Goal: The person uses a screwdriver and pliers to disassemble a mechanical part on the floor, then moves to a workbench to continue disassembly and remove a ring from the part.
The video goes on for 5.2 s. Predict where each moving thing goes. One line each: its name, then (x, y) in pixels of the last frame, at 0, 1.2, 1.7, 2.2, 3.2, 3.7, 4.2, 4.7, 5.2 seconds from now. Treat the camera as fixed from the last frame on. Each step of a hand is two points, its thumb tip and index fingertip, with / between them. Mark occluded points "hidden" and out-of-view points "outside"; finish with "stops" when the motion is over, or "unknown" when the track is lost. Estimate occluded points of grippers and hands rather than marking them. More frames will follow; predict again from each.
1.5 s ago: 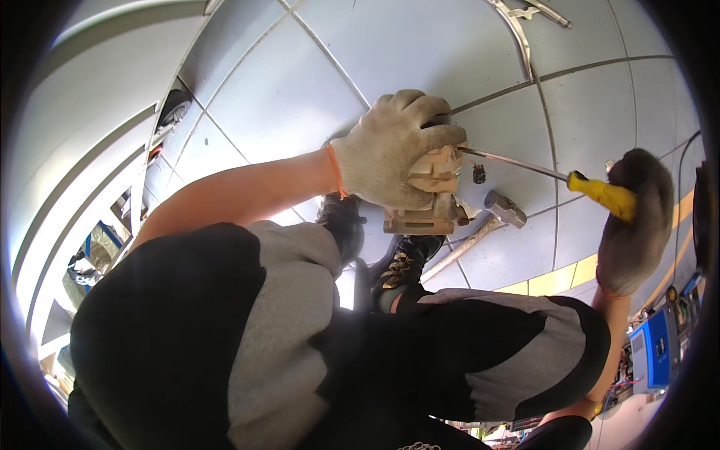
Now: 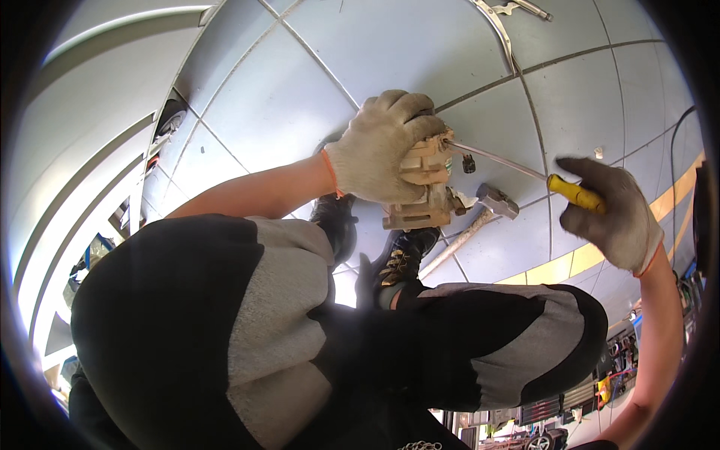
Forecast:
metal compressor body: (425, 180) (423, 182) (420, 182) (415, 179) (415, 179) (415, 179) (415, 179) (410, 173) (403, 171)
yellow-handled screwdriver: (546, 180) (539, 151) (541, 154) (561, 147) (558, 155) (563, 146) (616, 211) (478, 235) (500, 321)
left hand: (418, 177)/(440, 127) (419, 181)/(440, 126) (441, 172)/(452, 110) (505, 154)/(510, 135) (442, 147)/(428, 129) (443, 144)/(431, 128) (392, 85)/(378, 86) (369, 108)/(370, 105) (378, 116)/(375, 107)
right hand: (570, 204)/(562, 165) (577, 163)/(569, 134) (588, 169)/(584, 135) (621, 131)/(602, 136) (602, 180)/(613, 129) (617, 156)/(624, 113) (669, 198)/(667, 184) (456, 195)/(445, 206) (444, 195)/(443, 222)

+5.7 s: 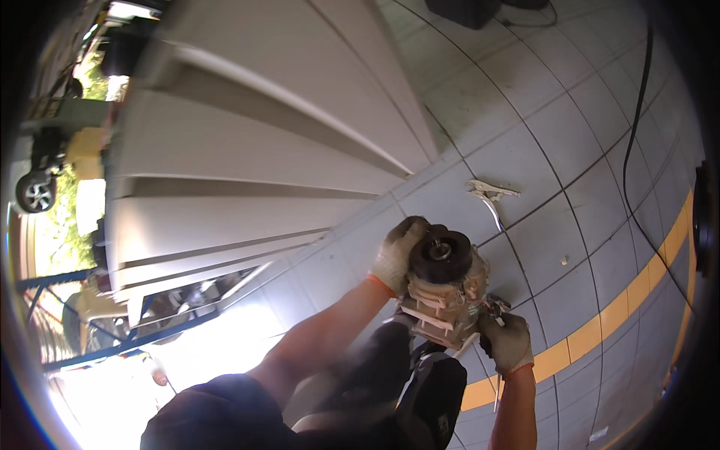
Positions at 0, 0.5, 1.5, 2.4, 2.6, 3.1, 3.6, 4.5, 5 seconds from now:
metal compressor body: (442, 295) (175, 443) (108, 160) (80, 156) stops
yellow-handled screwdriver: (497, 388) outside (141, 176) (168, 44) (186, 21) hidden hidden (180, 41) (212, 65)
dark ring-shaped clutch coil with wire: (440, 254) (149, 401) (105, 156) (72, 147) (51, 155) stops
left hand: (429, 233)/(433, 228) (98, 340)/(119, 343) (80, 156)/(88, 150) (74, 137)/(83, 131) (56, 197)/(64, 191) (143, 310)/(146, 312) (144, 294)/(147, 297) (144, 323)/(145, 323) (104, 299)/(99, 287)
right hand: (485, 319)/(483, 334) outside (141, 140)/(157, 128) (181, 23)/(209, 3) outside outside unknown

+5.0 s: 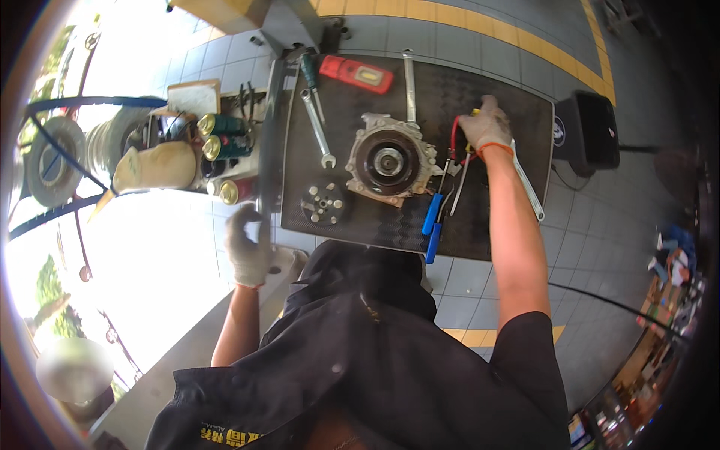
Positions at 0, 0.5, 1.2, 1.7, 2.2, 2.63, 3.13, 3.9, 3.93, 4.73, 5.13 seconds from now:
yellow-handled screwdriver: (466, 163) (482, 123) (501, 126) (448, 141) stops
red-handled snap ring pliers: (457, 152) (457, 152) (457, 152) (457, 152) (453, 149) (447, 158) (459, 152) (439, 198) (432, 199) (301, 204) (290, 220)
left hand: (261, 224)/(253, 209) (371, 229)/(332, 179) (401, 188)/(378, 130) (400, 196)/(377, 129) (406, 190)/(382, 129) (402, 197)/(379, 131) (408, 209)/(380, 124) (499, 230)/(500, 252) (497, 226)/(502, 252) (439, 175)/(478, 220) (444, 205)/(472, 239)
right hand: (465, 114)/(485, 102) (490, 80)/(501, 79) (536, 134)/(540, 147) (490, 150)/(467, 124) (488, 152)/(475, 143) (490, 150)/(468, 133) (499, 148)/(489, 140) (511, 247)/(510, 199) (507, 252)/(510, 192) (425, 197)/(433, 97) (428, 169)/(409, 94)

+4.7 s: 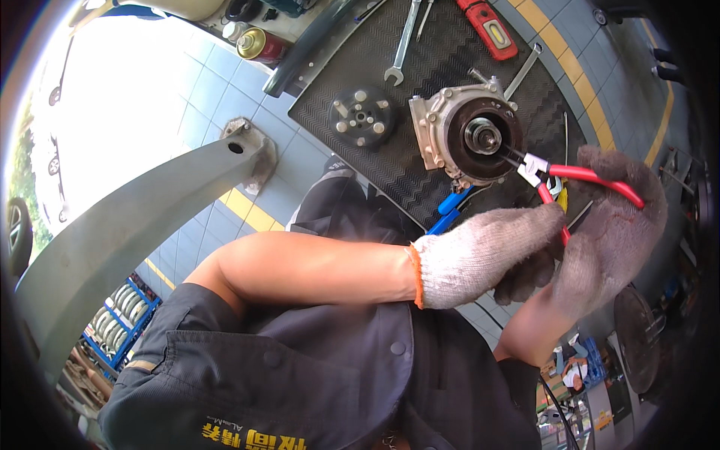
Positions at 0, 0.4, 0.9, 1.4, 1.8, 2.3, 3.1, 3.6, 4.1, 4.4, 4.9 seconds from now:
metal compressor body: (464, 133) (464, 133) (464, 133) (464, 133) (464, 133) (464, 133) (478, 135) (478, 136) (480, 137) (472, 132) (472, 132)
red-handled snap ring pliers: (551, 180) (531, 171) (549, 170) (559, 153) (553, 155) (548, 155) (539, 162) (531, 158) (555, 153) (588, 162) hidden
thin metal snap ring: hidden hidden hidden hidden hidden hidden hidden hidden (493, 127) (509, 136) (383, 100)
left hand: (555, 204)/(547, 265) (526, 227)/(517, 270) (453, 220)/(451, 228) (434, 200)/(434, 211) (431, 198)/(431, 208) (428, 195)/(429, 206) (489, 174)/(514, 99) (479, 182)/(508, 96) (485, 182)/(510, 103) (492, 163)/(510, 118) (405, 94)/(422, 98)
right hand: (565, 235)/(609, 143) (561, 196)/(599, 120) (524, 229)/(598, 133) (525, 230)/(600, 126) (531, 224)/(598, 131) (531, 227)/(595, 122) (535, 201)/(590, 170) (536, 207)/(579, 189) (560, 212)/(614, 204) (575, 234)/(641, 198) unknown

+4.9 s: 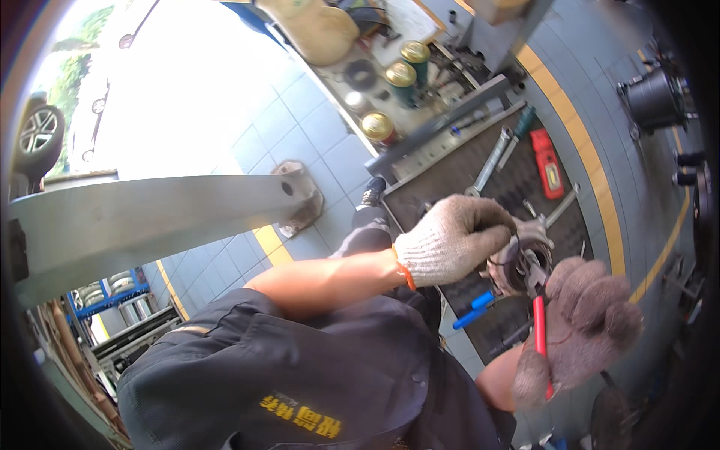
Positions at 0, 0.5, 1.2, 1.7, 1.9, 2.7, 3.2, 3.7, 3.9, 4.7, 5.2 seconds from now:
red-handled snap ring pliers: (539, 309) (287, 55) (363, 75) (509, 340) (508, 312) hidden hidden hidden hidden (513, 301) (513, 301)
dark ring-shaped clutch coil with wire: (528, 269) (528, 269) (528, 269) (528, 269) (528, 269) (523, 259) (524, 260) (543, 283) (558, 305) (543, 427) (492, 446)
thin metal snap ring: (505, 250) (305, 88) hidden hidden hidden hidden hidden hidden hidden hidden hidden
left hand: (500, 234)/(504, 235) (323, 98)/(331, 106) (343, 98)/(341, 98) (325, 74)/(326, 71) (327, 94)/(326, 79) (505, 278)/(536, 225) (504, 282)/(537, 226) (491, 295)/(538, 227) (484, 293)/(531, 217) (448, 330)/(509, 252) (464, 427)/(474, 415)
right hand: (513, 355)/(622, 309) (288, 101)/(314, 25) (390, 76)/(492, 63) (538, 328)/(551, 336) (532, 289)/(550, 293) (503, 271)/(544, 226) (506, 277)/(543, 228) (525, 304)/(562, 251) (528, 327)/(578, 272) outside/(564, 393) outside/(522, 422)

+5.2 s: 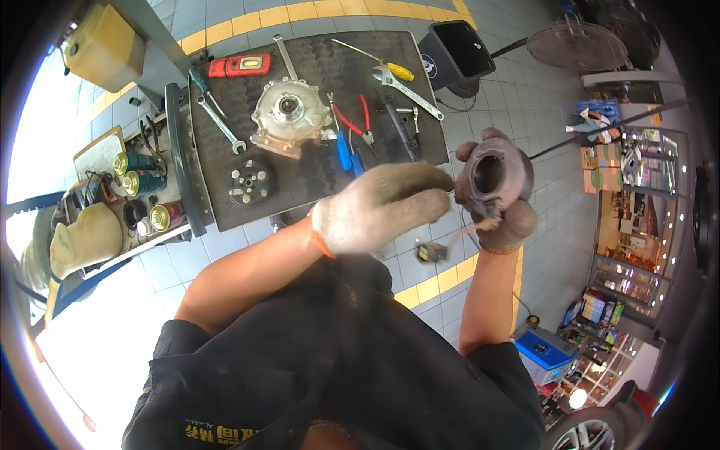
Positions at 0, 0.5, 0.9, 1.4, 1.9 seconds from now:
dark ring-shaped clutch coil with wire: (495, 177) (448, 225) (458, 228) (431, 193) (436, 146)
left hand: (441, 211)/(444, 193) (410, 250)/(429, 236) (420, 253)/(435, 231) (378, 241)/(368, 222) (262, 312)/(261, 313)
right hand: (509, 208)/(483, 133) (480, 217)/(457, 194) (477, 231)/(466, 193) (447, 186)/(438, 173) (439, 130)/(429, 126)

